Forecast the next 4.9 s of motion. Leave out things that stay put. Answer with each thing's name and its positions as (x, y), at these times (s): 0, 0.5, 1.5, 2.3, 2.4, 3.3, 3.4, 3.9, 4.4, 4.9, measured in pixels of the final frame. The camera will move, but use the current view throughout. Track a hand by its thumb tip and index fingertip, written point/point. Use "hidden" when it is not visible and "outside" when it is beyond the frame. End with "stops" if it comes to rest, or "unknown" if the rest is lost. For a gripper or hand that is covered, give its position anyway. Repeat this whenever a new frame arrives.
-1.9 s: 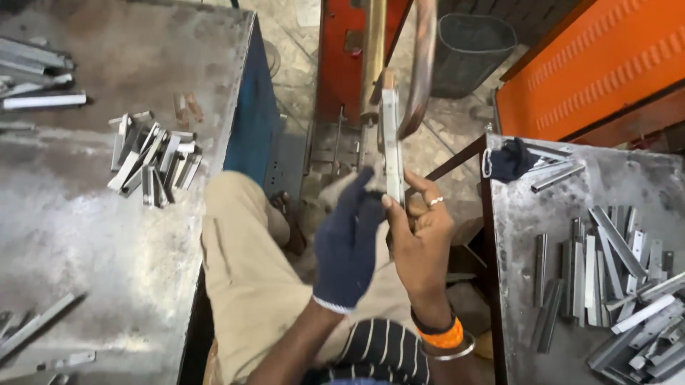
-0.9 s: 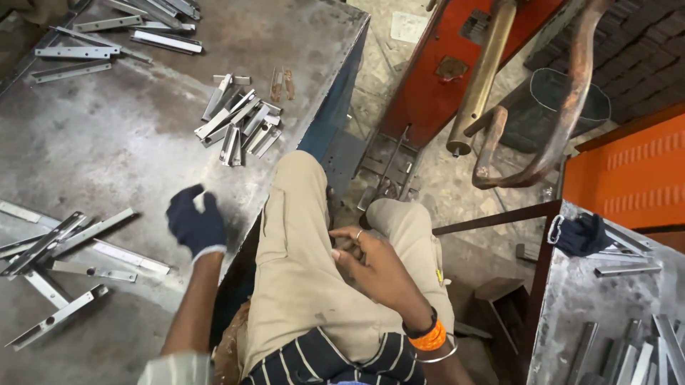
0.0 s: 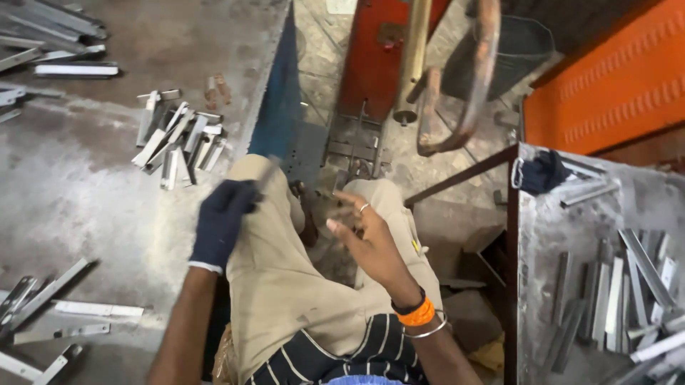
short metal channel piece: (263, 178) (415, 209) (437, 236) (412, 216) (409, 221) (384, 217) (388, 214) (401, 202) (436, 201) (444, 202)
long metal channel piece: hidden hidden (557, 255) (555, 256) (560, 258) (402, 215) (397, 210) (408, 212) (439, 216) (447, 217)
long metal channel piece: (561, 287) (561, 287) (569, 253) (579, 255) (568, 263) stops
left hand: (246, 192)/(253, 189) (398, 206)/(402, 192) (417, 213)/(441, 222) (423, 235)/(410, 181) (412, 238)/(409, 194) (390, 217)/(393, 206) (393, 218)/(397, 203) (406, 217)/(419, 205) (439, 226)/(452, 208) (443, 227)/(454, 213)
right hand: (329, 228)/(331, 201) (427, 228)/(432, 225) (574, 259)/(566, 267) (556, 277)/(561, 280) (568, 277)/(572, 279) (413, 236)/(416, 220) (412, 235)/(413, 219) (415, 251)/(417, 228) (439, 259)/(447, 240) (445, 262)/(453, 244)

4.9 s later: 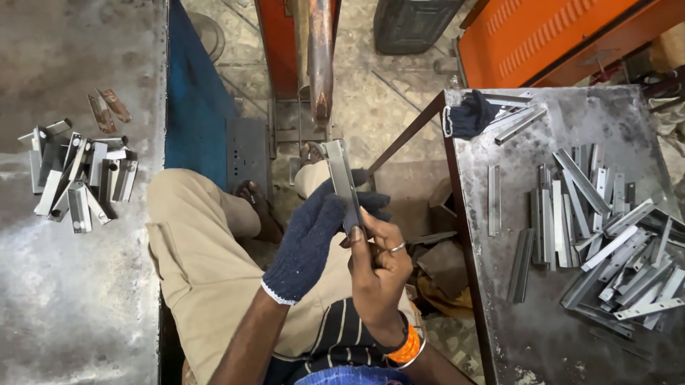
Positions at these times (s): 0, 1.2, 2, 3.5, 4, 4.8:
short metal channel piece: (339, 173) (331, 146) (330, 151) (323, 92) (98, 241) outside
long metal channel piece: (346, 188) (339, 162) (339, 170) (336, 140) (111, 252) (21, 334)
left hand: (339, 200)/(354, 182) (328, 163)/(357, 147) (327, 163)/(354, 167) (320, 180)/(299, 141) (115, 244)/(102, 250) (136, 192)/(130, 199)
right hand: (356, 234)/(361, 214) (350, 202)/(354, 186) (347, 203)/(351, 182) (337, 173)/(347, 143) (231, 277)/(235, 257) (260, 263)/(258, 245)

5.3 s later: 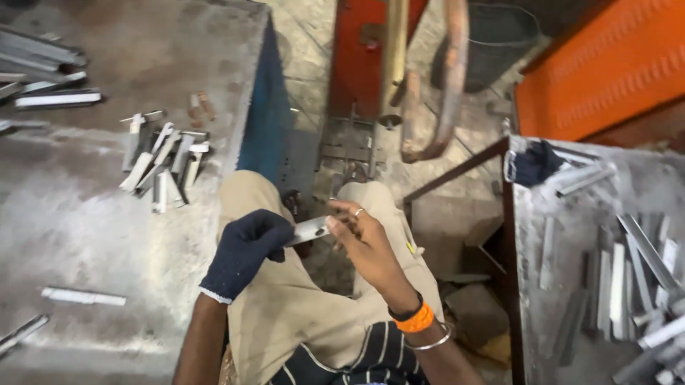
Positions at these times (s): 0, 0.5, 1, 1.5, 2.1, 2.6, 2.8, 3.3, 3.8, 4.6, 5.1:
short metal channel piece: (308, 230) (373, 228) (376, 225) (365, 225) (342, 217) (330, 221) (331, 223) (334, 203) (333, 205) (344, 203) (364, 200)
long metal channel piece: (547, 251) (547, 251) (546, 233) (448, 216) (352, 215) (341, 218) (345, 228) (342, 217) (339, 220) (351, 216) (369, 215)
left hand: (283, 229)/(288, 231) (353, 221)/(369, 216) (351, 212)/(371, 215) (352, 220)/(366, 209) (334, 221)/(345, 206) (338, 224)/(349, 218) (336, 226)/(347, 221) (339, 223)/(348, 207) (337, 228)/(349, 223) (346, 227)/(356, 238) (360, 227)/(365, 213)
right hand: (331, 223)/(328, 207) (432, 221)/(423, 228) (551, 243)/(559, 243) (442, 230)/(454, 212) (369, 250)/(366, 219) (354, 245)/(357, 223) (356, 248)/(365, 222) (361, 248)/(358, 225) (358, 256)/(359, 229) (367, 254)/(371, 227) (381, 253)/(385, 228)

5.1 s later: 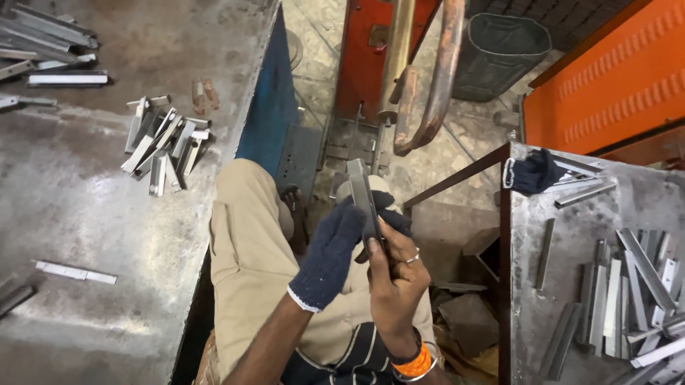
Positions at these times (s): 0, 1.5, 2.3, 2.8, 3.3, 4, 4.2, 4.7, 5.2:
short metal channel piece: (360, 188) (432, 103) (426, 102) (407, 134) (271, 197) (31, 304) (44, 344) stops
long metal channel piece: (364, 203) (427, 148) (423, 146) (408, 177) (308, 218) (31, 316) (54, 355) stops
short metal channel piece: (157, 175) (157, 175) (157, 175) (157, 175) (157, 175) (157, 175) (157, 175) (166, 184) (200, 220)
left hand: (354, 217)/(361, 204) (407, 197)/(409, 193) (430, 207)/(404, 148) (370, 209)/(369, 167) (291, 192)/(304, 180) (91, 286)/(54, 297) (109, 275)/(81, 274) (167, 195)/(164, 202) (190, 216)/(195, 212)
right hand: (374, 245)/(380, 220) (408, 188)/(429, 150) (413, 190)/(428, 152) (401, 224)/(417, 190) (348, 225)/(344, 224) (299, 262)/(302, 250) (297, 264)/(301, 251) (343, 267)/(346, 254) (310, 264)/(308, 254)

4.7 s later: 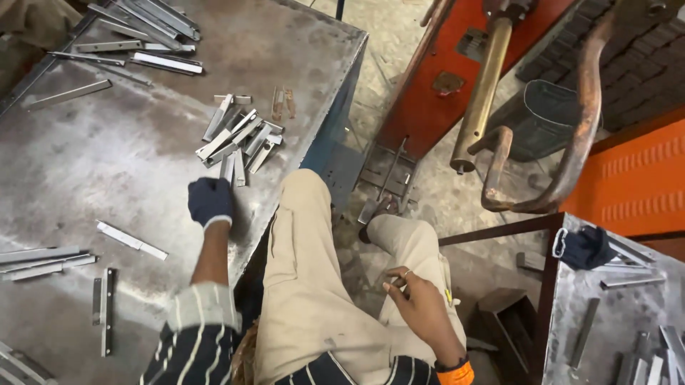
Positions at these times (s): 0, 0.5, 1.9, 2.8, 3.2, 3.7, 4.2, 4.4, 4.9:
short metal channel piece: (227, 170) (260, 212) (403, 248) (395, 236) (396, 220) (412, 214) (422, 213) stops
long metal channel piece: (584, 332) (584, 332) (580, 303) (426, 249) (404, 234) (419, 228) (426, 228) stops
left hand: (224, 180)/(219, 186) (249, 207)/(253, 204) (400, 234)/(406, 234) (389, 231)/(400, 220) (393, 225)/(404, 223) (415, 230)/(423, 221) (421, 234)/(434, 234) (423, 233)/(437, 233) (412, 226)/(426, 224)
right hand: (386, 287)/(389, 275) (359, 279)/(357, 268) (573, 310)/(582, 317) (433, 250)/(429, 237) (406, 263)/(409, 233) (418, 263)/(424, 238) (425, 265)/(435, 241) stops

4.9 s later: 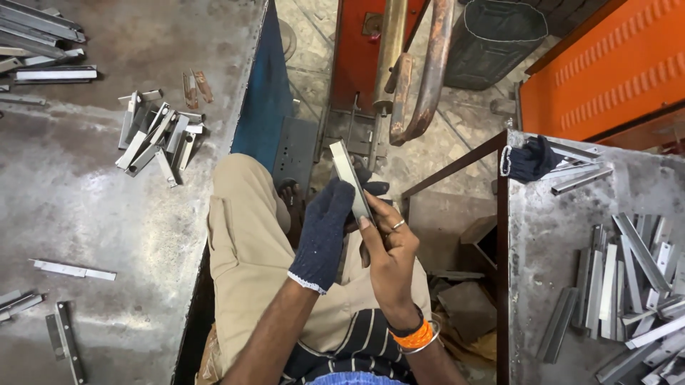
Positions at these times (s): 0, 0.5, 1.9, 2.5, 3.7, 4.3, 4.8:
short metal channel piece: (346, 171) (397, 158) (410, 83) (414, 98) hidden (63, 304) (63, 304)
long metal channel piece: (352, 185) (403, 175) (408, 125) (412, 143) hidden (88, 307) (88, 307)
short metal channel piece: hidden hidden hidden hidden (169, 172) (173, 176) (157, 202)
left hand: (344, 190)/(361, 185) (401, 178)/(425, 171) (416, 172)/(399, 117) (417, 206)/(401, 153) (95, 253)/(37, 277) (176, 189)/(168, 193) (178, 198)/(153, 203)
right hand: (363, 221)/(367, 194) (411, 214)/(417, 189) (404, 159)/(420, 119) (406, 193)/(425, 156) (323, 234)/(318, 222) (325, 239)/(320, 228) (315, 241)/(312, 229)

